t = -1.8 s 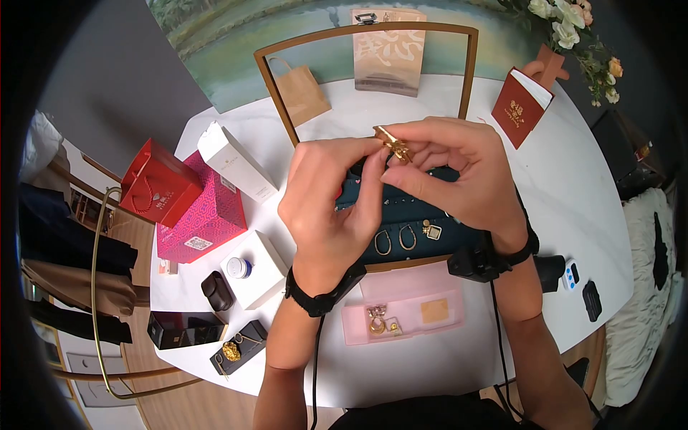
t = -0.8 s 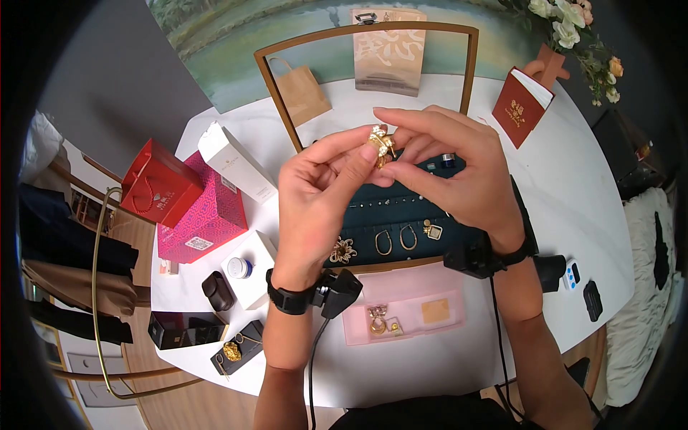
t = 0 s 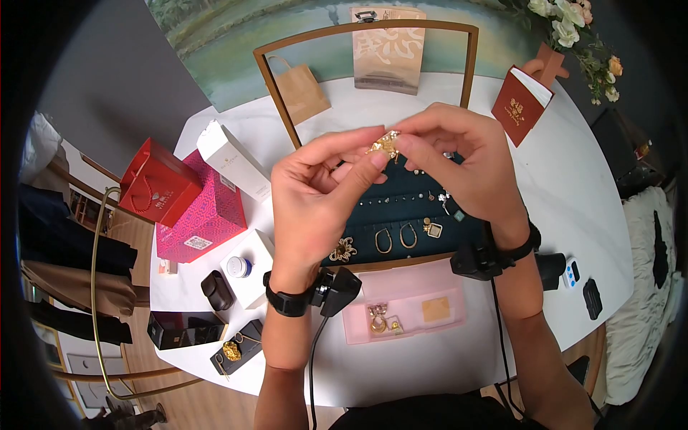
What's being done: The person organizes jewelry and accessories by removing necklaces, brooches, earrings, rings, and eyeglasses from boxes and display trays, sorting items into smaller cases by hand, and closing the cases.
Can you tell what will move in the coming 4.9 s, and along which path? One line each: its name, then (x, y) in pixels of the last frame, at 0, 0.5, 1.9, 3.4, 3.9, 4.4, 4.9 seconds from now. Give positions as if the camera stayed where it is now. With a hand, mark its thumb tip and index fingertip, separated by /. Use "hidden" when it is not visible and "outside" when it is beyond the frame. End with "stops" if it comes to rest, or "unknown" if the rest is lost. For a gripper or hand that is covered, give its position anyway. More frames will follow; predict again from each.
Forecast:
small gold brooch: (386, 145) (395, 152) (426, 165) (422, 172) (427, 171) (426, 156) (408, 154)
left hand: (381, 162)/(375, 131) (387, 166)/(375, 131) (419, 189)/(413, 183) (389, 160)/(436, 184) (393, 152)/(441, 195) (401, 156)/(436, 187) (400, 162)/(413, 155)
right hand: (399, 145)/(393, 132) (405, 143)/(397, 142) (415, 135)/(414, 148) (411, 140)/(410, 152) (413, 137)/(409, 150) (416, 136)/(408, 143) (414, 135)/(404, 134)

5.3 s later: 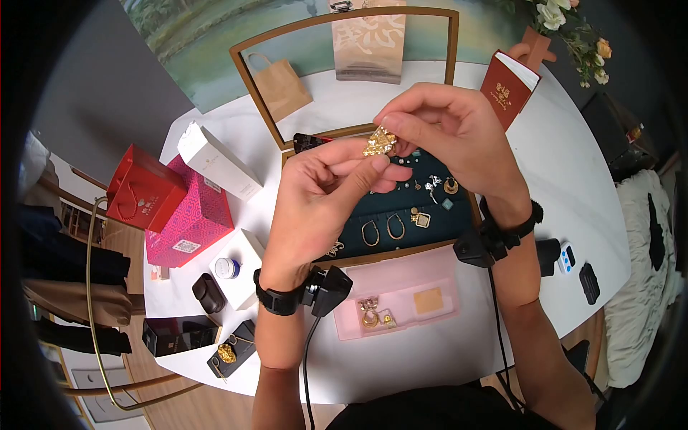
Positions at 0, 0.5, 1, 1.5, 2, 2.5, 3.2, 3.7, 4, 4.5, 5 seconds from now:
small gold brooch: (381, 142) (373, 148) (380, 153) (385, 165) stops
gold flower brooch with amber stone: (335, 248) (335, 248) (335, 248) (335, 248) (335, 248) (335, 248) (335, 248) (335, 248) (335, 248) (328, 247) (333, 174)
left hand: (382, 157)/(395, 144) (373, 159)/(375, 152) (321, 148)/(302, 137) (330, 156)/(311, 143) (324, 153)/(313, 143) (290, 139)/(260, 184) (295, 156)/(267, 186) (293, 157)/(264, 193) (280, 157)/(257, 190) (268, 158)/(250, 192) (288, 166)/(283, 159)
right hand: (391, 120)/(380, 120) (387, 132)/(384, 132) (387, 137)/(390, 140) (390, 156)/(391, 155) (397, 141)/(401, 139) (457, 127)/(462, 131) (426, 159)/(429, 154) (383, 207)/(389, 200) (357, 225)/(350, 213) (338, 244)/(331, 239) (348, 177)/(340, 159)

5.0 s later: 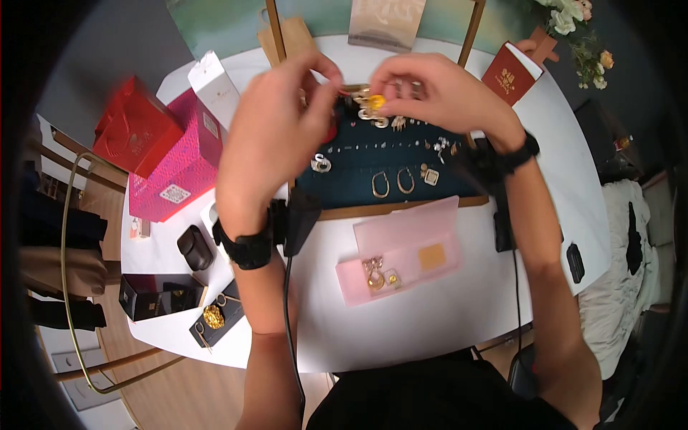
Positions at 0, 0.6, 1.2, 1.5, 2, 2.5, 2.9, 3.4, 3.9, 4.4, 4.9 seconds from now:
gold flower brooch with amber stone: (372, 105) (451, 97) (444, 91) (445, 93) (431, 88) (428, 88) (426, 86) (432, 93) (406, 69) (426, 83) (433, 76)
left hand: (338, 84)/(329, 79) (439, 126)/(446, 71) (436, 118)/(435, 61) (447, 115)/(436, 61) (439, 100)/(429, 64) (432, 101)/(418, 48) (430, 97)/(414, 51) (439, 103)/(418, 54) (409, 70)/(377, 40) (432, 83)/(427, 54) (438, 89)/(429, 51)
right hand: (387, 111)/(379, 94) (473, 118)/(475, 82) (461, 123)/(464, 70) (457, 123)/(464, 71) (451, 122)/(458, 72) (453, 117)/(459, 81) (457, 110)/(468, 77) (452, 117)/(458, 79) (439, 118)/(440, 76) (443, 114)/(446, 64) (443, 111)/(460, 73)

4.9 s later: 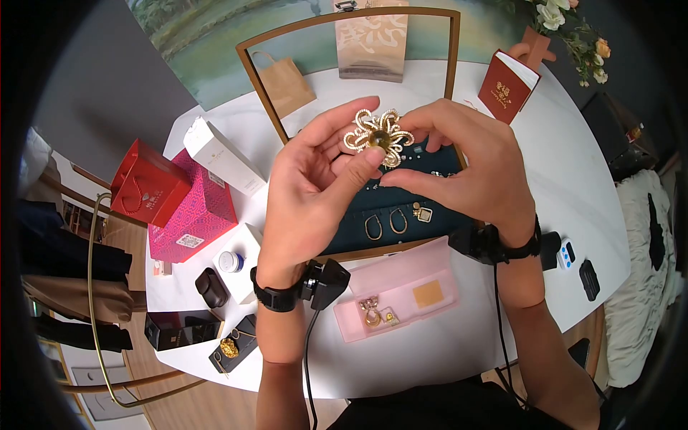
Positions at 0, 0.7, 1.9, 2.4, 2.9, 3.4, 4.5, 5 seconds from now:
gold flower brooch with amber stone: (378, 139) (383, 141) (378, 116) (365, 120) (363, 127) (376, 121) (375, 124) (358, 120)
left hand: (383, 155)/(375, 109) (382, 153)/(382, 105) (365, 138)/(361, 92) (368, 141)/(350, 100) (370, 145)/(345, 107) (373, 135)/(360, 107) (373, 139)/(365, 114) (347, 131)/(351, 104)
right hand: (394, 175)/(408, 129) (398, 158)/(420, 125) (403, 131)/(407, 93) (402, 144)/(396, 120) (404, 145)/(391, 120) (405, 137)/(399, 116) (404, 138)/(401, 126) (407, 140)/(416, 123)

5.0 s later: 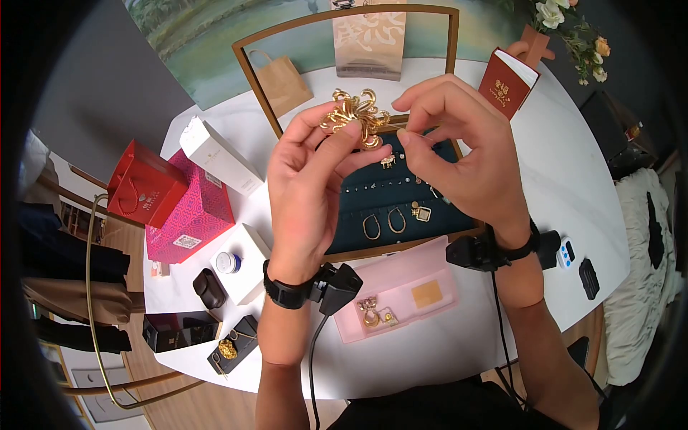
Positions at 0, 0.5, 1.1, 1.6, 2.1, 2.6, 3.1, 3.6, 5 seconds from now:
gold flower brooch with amber stone: (356, 118) (348, 120) (354, 155) (354, 129) (357, 113) (376, 121) (379, 120) (379, 131) (388, 138)
left hand: (344, 129)/(348, 102) (339, 130)/(339, 108) (351, 131)/(362, 107) (370, 152)/(349, 91) (360, 129)/(344, 87) (375, 140)/(363, 99) (372, 143)/(366, 103) (363, 129)/(364, 104) (396, 167)/(386, 103)
right hand: (406, 138)/(415, 121) (411, 124)/(415, 119) (408, 125)/(403, 122) (419, 115)/(415, 113) (426, 106)/(423, 96) (407, 132)/(398, 116) (409, 124)/(400, 107) (404, 132)/(395, 119) (404, 128)/(399, 116)

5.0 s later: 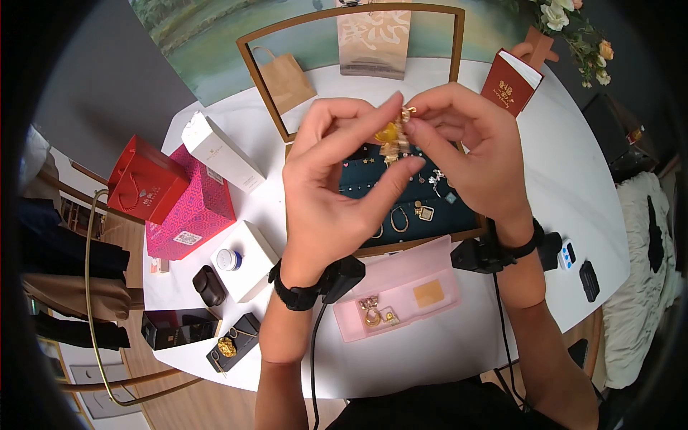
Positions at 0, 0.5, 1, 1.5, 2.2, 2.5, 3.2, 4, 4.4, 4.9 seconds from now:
gold flower brooch with amber stone: (394, 135) (386, 137) (372, 158) (327, 224) (326, 230) stops
left hand: (403, 165)/(394, 100) (398, 173)/(377, 99) (368, 189)/(377, 129) (228, 169)/(214, 123) (253, 184)/(239, 131) (292, 183)/(277, 135) (381, 378)/(372, 353) (360, 375)/(327, 347) (361, 374)/(328, 348) unknown
right hand: (411, 126)/(407, 114) (423, 129)/(408, 111) (397, 154)/(395, 149) (336, 213)/(343, 213) (336, 200)/(345, 194) (493, 240)/(496, 240) (477, 364)/(494, 325) (463, 363)/(481, 320) stops

